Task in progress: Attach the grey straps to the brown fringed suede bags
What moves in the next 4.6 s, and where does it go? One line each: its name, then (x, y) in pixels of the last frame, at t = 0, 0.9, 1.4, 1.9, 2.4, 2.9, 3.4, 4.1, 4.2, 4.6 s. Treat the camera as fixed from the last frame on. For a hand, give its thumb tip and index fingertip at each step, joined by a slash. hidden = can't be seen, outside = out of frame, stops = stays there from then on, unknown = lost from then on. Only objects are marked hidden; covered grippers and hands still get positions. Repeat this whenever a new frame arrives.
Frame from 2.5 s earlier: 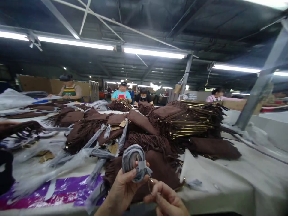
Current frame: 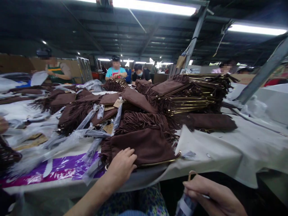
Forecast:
brown fringed suede bag: (140, 148) (145, 148) (148, 148) (148, 149) (149, 147) (149, 147) (151, 147) (148, 147) (146, 147) (156, 148)
coiled grey strap with gold clasps: hidden (142, 185) (141, 182) (140, 184) (138, 181) (140, 184) (139, 185) (124, 169) (124, 162) (128, 157)
left hand: (134, 166)/(137, 158) (129, 141)/(130, 143) (121, 158)/(127, 157) (124, 157)/(126, 153) (124, 153)/(124, 157) (118, 160)/(124, 159) (123, 158)/(123, 160) (120, 134)/(121, 134) (122, 128)/(123, 129) (127, 137)/(126, 137)

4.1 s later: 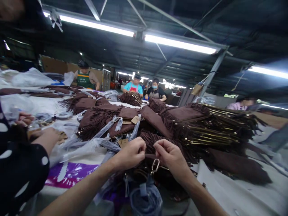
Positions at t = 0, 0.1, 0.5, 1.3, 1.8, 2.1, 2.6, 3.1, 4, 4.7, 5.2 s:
brown fringed suede bag: (160, 175) (159, 173) (171, 175) (161, 172) (162, 172) (160, 172) (159, 172) (158, 172) (162, 175) (157, 172) (156, 177)
coiled grey strap with gold clasps: (146, 199) (147, 191) (147, 184) (151, 193) (151, 197) (150, 199) (148, 202) (149, 203) outside hidden hidden
left hand: (143, 154)/(144, 156) (145, 149)/(146, 150) (147, 160)/(145, 159) (149, 163)/(147, 171) (148, 163)/(146, 163) (146, 163)/(146, 167) (145, 164)/(146, 169) (145, 165)/(146, 169) (148, 176)/(152, 175) (144, 186)/(148, 188) (123, 201)/(136, 196)
right hand: (152, 146)/(154, 154) (153, 139)/(154, 146) (158, 142)/(149, 147) (147, 157)/(144, 158) (152, 160)/(151, 163) (150, 161)/(149, 166) (148, 164)/(147, 168) (149, 164)/(148, 169) outside/(146, 208) (163, 176)/(162, 175) outside

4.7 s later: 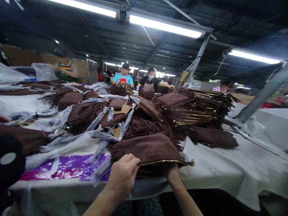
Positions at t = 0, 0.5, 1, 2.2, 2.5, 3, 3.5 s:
brown fringed suede bag: (148, 151) (148, 155) (145, 153) (144, 161) (143, 160) (150, 177) (142, 170)
left hand: (137, 164)/(141, 165) (119, 180)/(131, 173) (127, 175)/(137, 165) (175, 188)/(176, 189) (159, 174)/(160, 178) (179, 159)/(174, 173) (155, 143)/(155, 149)
right hand: (155, 154)/(154, 153) (157, 185)/(155, 189) (145, 187)/(139, 181) (187, 182)/(185, 189) (186, 172)/(188, 178) (184, 144)/(182, 144) (172, 120)/(172, 118)

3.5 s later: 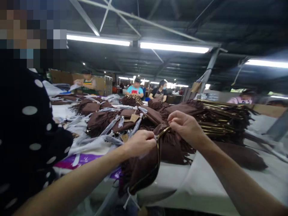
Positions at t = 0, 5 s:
brown fringed suede bag: (142, 165) (130, 113)
left hand: (154, 145)/(154, 150) (91, 148)/(95, 148)
right hand: (168, 126)/(167, 125) (120, 150)/(119, 154)

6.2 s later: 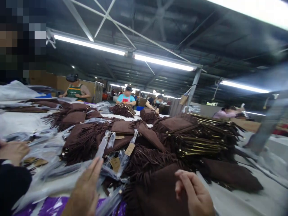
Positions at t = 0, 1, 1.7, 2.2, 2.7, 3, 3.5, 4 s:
brown fringed suede bag: (160, 192) (160, 192) (164, 195) (170, 196) (174, 203) stops
left hand: (92, 191)/(103, 164) outside outside (155, 193)/(152, 203) (153, 204)/(160, 207) outside outside outside
right hand: (182, 175)/(177, 177) outside outside outside outside (167, 214)/outside (171, 212)/outside outside

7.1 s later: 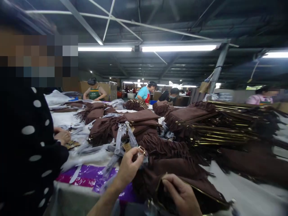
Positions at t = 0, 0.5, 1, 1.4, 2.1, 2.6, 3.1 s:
brown fringed suede bag: hidden (181, 186) (182, 182) (182, 182) (183, 182) (187, 179) (184, 180)
coiled grey strap with gold clasps: (140, 157) (139, 162) (143, 165) (147, 166) (152, 165) (163, 169) (153, 163)
left hand: (145, 155)/(145, 155) (139, 159)/(145, 154) (145, 160)/(147, 165) (148, 160)/(151, 164) (152, 163)/(154, 165) (161, 158)/(161, 161) (166, 169)/(162, 171)

